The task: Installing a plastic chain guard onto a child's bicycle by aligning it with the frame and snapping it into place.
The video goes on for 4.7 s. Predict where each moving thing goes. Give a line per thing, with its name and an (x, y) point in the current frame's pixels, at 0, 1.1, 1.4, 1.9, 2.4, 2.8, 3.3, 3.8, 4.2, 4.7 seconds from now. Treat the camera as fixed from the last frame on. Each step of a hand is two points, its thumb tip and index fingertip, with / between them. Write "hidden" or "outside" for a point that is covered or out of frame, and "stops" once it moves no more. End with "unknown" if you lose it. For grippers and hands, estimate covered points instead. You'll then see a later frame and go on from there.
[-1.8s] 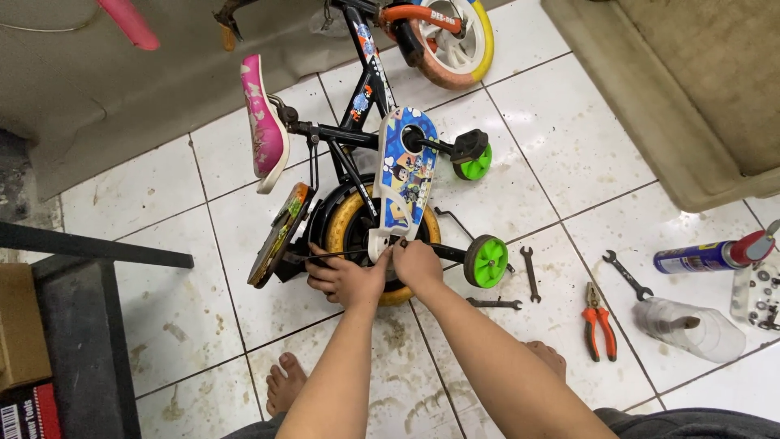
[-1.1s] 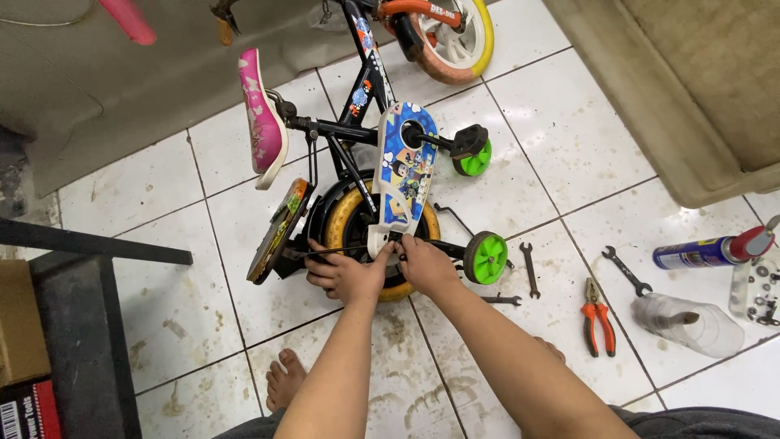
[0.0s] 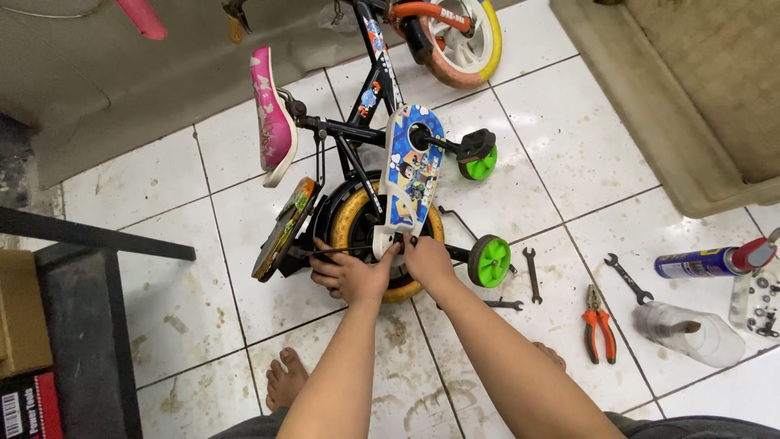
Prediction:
right hand: (411, 237)/(414, 257) (408, 245)/(417, 257) (406, 247)/(417, 253) (405, 249)/(410, 249) (406, 244)/(415, 249) (410, 255)/(402, 250) (407, 239)/(416, 256) (404, 256)/(410, 237) (420, 258)/(421, 242) (415, 258)/(419, 243)

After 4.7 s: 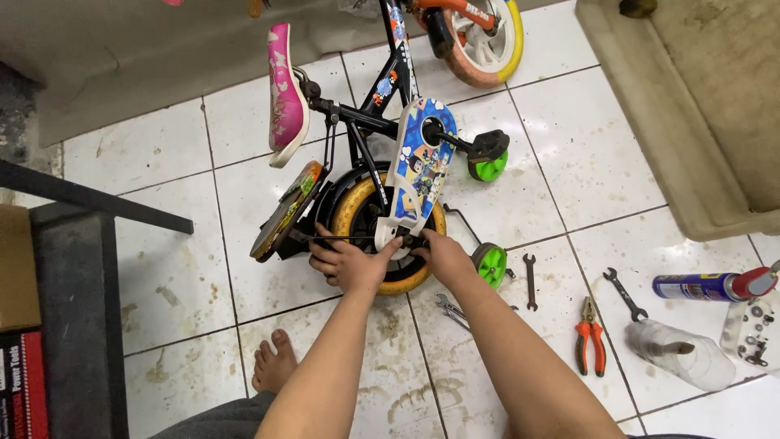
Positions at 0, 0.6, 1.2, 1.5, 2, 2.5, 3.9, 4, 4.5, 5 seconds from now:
child's bicycle with pink seat: (390, 140) (386, 143) (394, 157) (394, 157) (394, 157) (394, 157) (402, 150) (401, 146) stops
small dark wrench: (417, 241) (416, 245) (453, 238) (445, 230) (426, 213) (427, 224) (418, 239) (418, 235) hidden hidden
left hand: (399, 235)/(317, 228) (374, 257)/(311, 226) (283, 254)/(263, 215) (351, 297)/(328, 254) (429, 241)/(419, 252) (414, 257)/(398, 259) (321, 260)/(288, 217) (322, 258)/(288, 216) (319, 256)/(288, 219) (292, 248)/(283, 222)
right hand: (416, 251)/(421, 237) (409, 257)/(419, 236) (471, 210)/(440, 223) (444, 176)/(420, 208) (464, 140)/(426, 170) (439, 191)/(424, 194) (417, 244)/(429, 247) (418, 237)/(429, 245) (419, 231)/(421, 248) (427, 254)/(422, 246)

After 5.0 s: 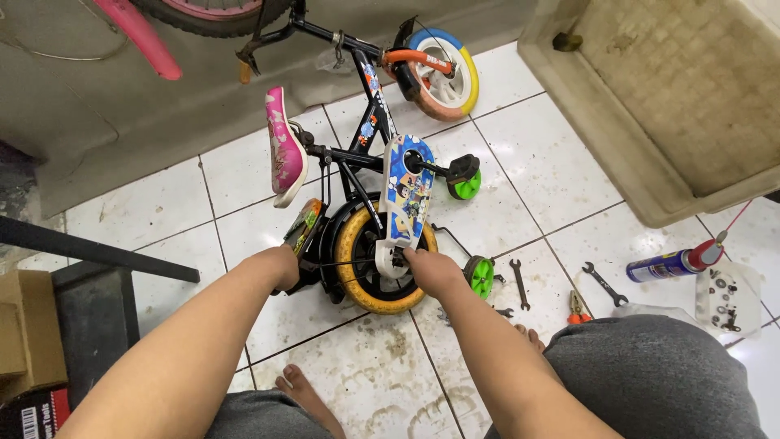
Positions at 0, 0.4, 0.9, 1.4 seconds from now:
right hand: (418, 265)/(413, 259) (407, 248)/(409, 266) (408, 262)/(413, 264) (411, 264)/(415, 263)

